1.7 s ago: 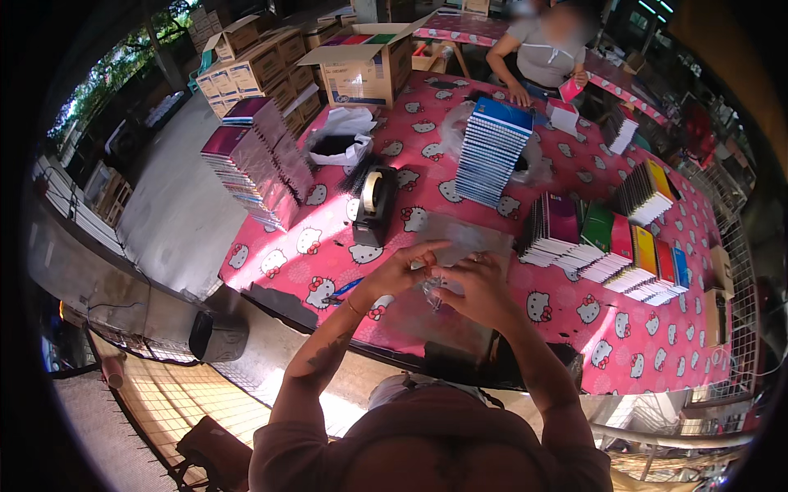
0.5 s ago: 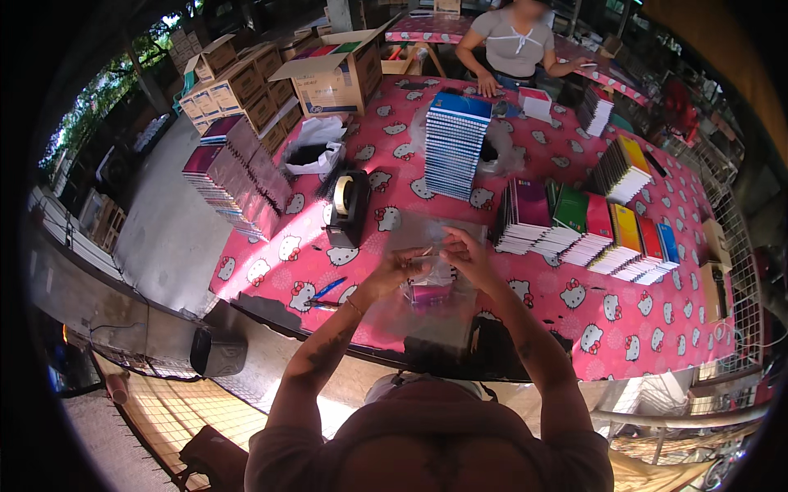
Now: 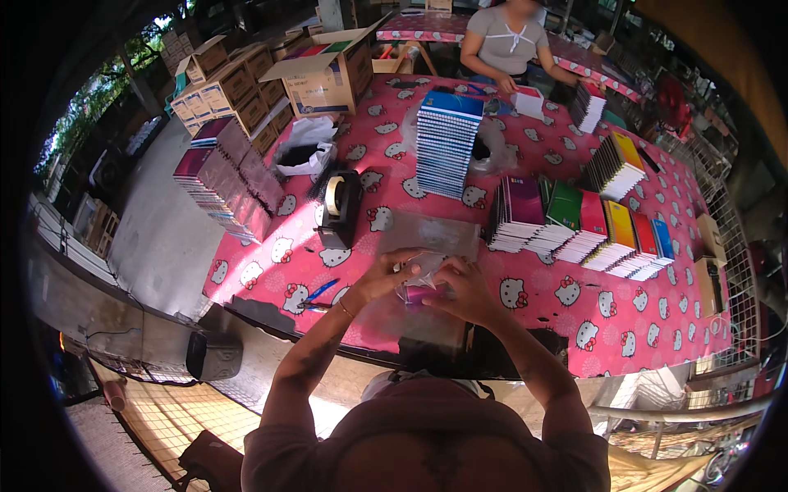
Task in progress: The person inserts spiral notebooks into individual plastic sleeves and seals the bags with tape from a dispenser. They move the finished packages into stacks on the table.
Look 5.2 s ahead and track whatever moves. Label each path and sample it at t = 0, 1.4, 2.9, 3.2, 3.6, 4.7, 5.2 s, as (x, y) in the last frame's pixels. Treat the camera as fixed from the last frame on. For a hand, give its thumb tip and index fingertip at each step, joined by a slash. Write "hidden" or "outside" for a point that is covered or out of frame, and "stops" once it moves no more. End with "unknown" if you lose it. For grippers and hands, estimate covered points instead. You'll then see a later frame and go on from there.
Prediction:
plastic-wrapped notebook bundle with purple cover: (422, 285) (424, 277) (438, 275) (432, 283) (424, 285) (435, 289) (433, 298)
left hand: (420, 272)/(425, 252) (327, 225)/(329, 227) (420, 291)/(405, 264) (415, 284)/(410, 258) (326, 227)/(325, 230) (411, 271)/(418, 266) (441, 263)/(442, 230)
right hand: (432, 297)/(435, 273) (432, 267)/(437, 255) (434, 293)/(427, 279) (438, 294)/(442, 268) (437, 273)/(439, 254) (457, 296)/(475, 268) (439, 302)/(445, 277)

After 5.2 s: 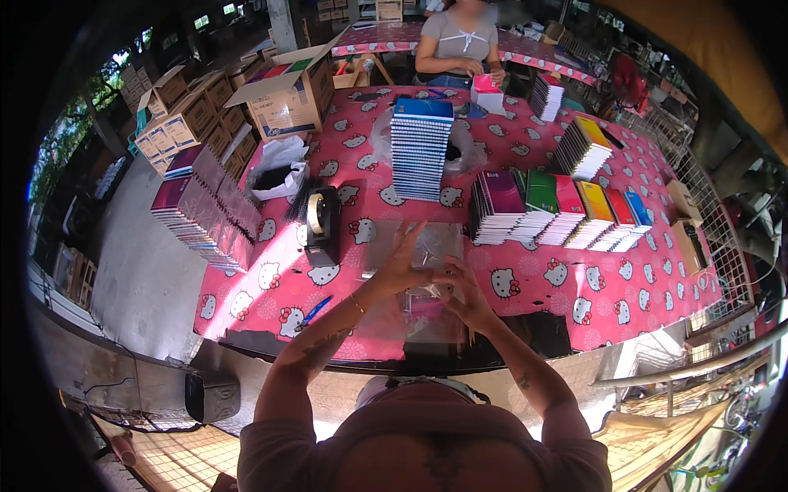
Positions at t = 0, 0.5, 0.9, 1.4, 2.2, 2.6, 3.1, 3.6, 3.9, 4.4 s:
left hand: (432, 264)/(428, 232) (420, 298)/(425, 265) (430, 304)/(439, 278) (421, 295)/(424, 283) (323, 241)/(306, 229) (427, 304)/(422, 264) (428, 291)/(425, 275) (351, 236)/(332, 230) (310, 242)/(311, 243) (389, 263)/(383, 258)
right hand: (436, 302)/(438, 276) (435, 308)/(431, 272) (441, 300)/(435, 278) (437, 295)/(439, 286) (436, 292)/(439, 281) (436, 297)/(439, 277) (434, 292)/(433, 277) (440, 279)/(442, 264) stops

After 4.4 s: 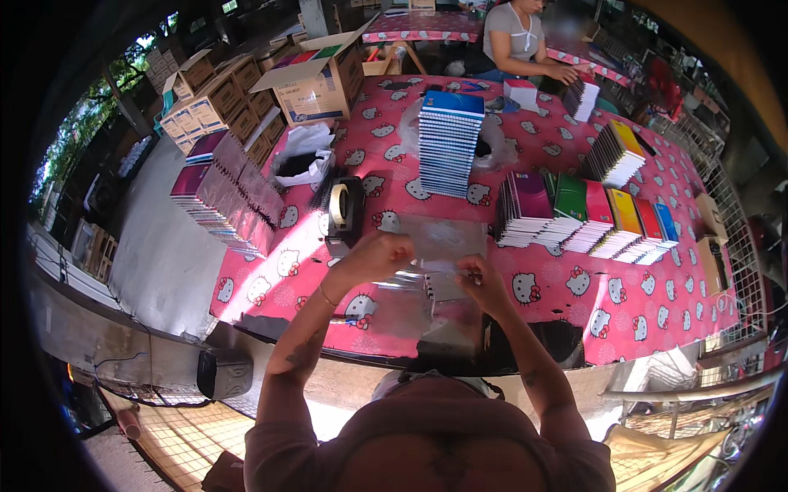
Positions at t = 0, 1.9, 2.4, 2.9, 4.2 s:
plastic-wrapped notebook bundle with purple cover: (448, 290) hidden hidden hidden (456, 271)
green spiral notebook: hidden (579, 195) (579, 195) (579, 195) (613, 232)
left hand: (411, 260)/(406, 255) (181, 213)/(216, 23) unknown

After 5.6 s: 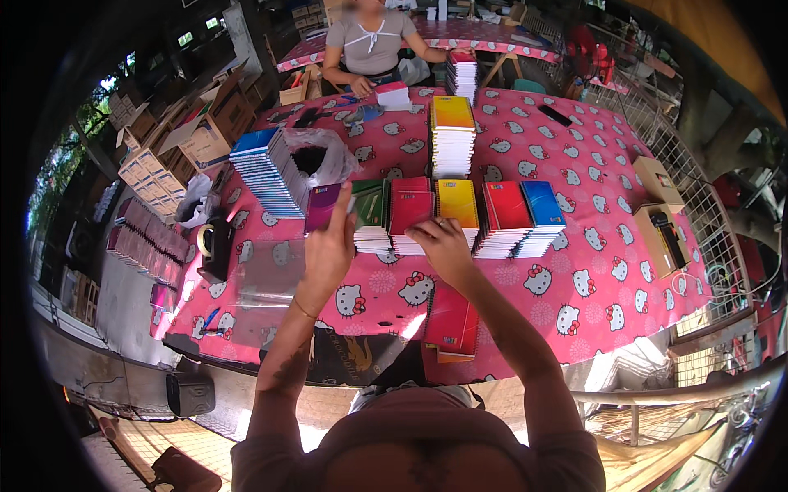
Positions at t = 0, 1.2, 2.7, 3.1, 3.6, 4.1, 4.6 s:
bunch of assorted spiral notebooks with blue cover: (452, 325) (452, 325) (346, 342) (357, 337) (362, 336) (372, 343) (242, 357)
green spiral notebook: (366, 207) (441, 333) hidden hidden hidden hidden hidden
purple spiral notebook: (323, 208) (297, 232) hidden hidden hidden hidden hidden
blue spiral notebook: (542, 203) (551, 250) hidden hidden hidden hidden hidden
left hand: (348, 222)/(351, 202) (270, 234)/(264, 213) (352, 362)/(346, 320) (358, 357)/(354, 314) (367, 362)/(355, 314) (374, 369)/(368, 319) (228, 348)/(231, 346)
right hand: (420, 246)/(410, 231) (559, 257)/(560, 249) (368, 371)/(391, 312) (349, 356)/(383, 320) (352, 353)/(381, 316) (366, 353)/(378, 326) (292, 272)/(293, 260)

